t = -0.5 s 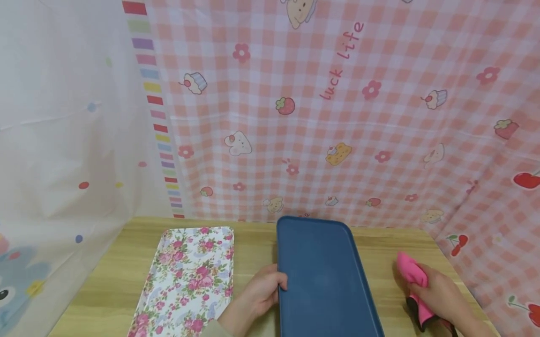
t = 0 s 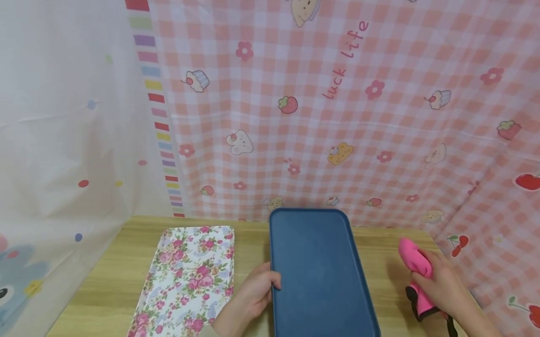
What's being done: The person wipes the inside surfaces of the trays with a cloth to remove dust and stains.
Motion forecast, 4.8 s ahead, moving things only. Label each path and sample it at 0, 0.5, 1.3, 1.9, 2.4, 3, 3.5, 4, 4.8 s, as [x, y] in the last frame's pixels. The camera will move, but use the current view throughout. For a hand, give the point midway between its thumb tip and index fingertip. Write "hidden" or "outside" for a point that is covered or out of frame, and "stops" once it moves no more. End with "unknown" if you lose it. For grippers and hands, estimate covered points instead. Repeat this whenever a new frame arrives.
pink cloth with black trim: [420, 271] [415, 259] [384, 241] [362, 239] [354, 235] [342, 233] [327, 232] [311, 231] [295, 233]
right hand: [408, 257] [403, 245] [370, 225] [349, 224] [343, 222] [332, 218] [318, 218] [303, 218] [286, 222]

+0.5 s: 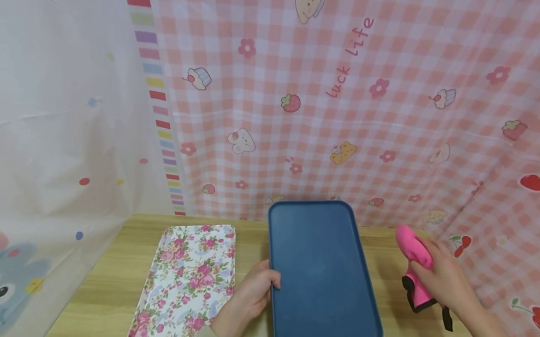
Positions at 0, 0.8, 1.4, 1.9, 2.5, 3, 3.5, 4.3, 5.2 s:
pink cloth with black trim: [418, 259] [387, 242] [364, 239] [357, 235] [345, 233] [329, 232] [313, 231] [297, 233] [312, 242]
right hand: [405, 245] [372, 225] [352, 224] [345, 222] [334, 218] [320, 218] [305, 218] [288, 222] [302, 235]

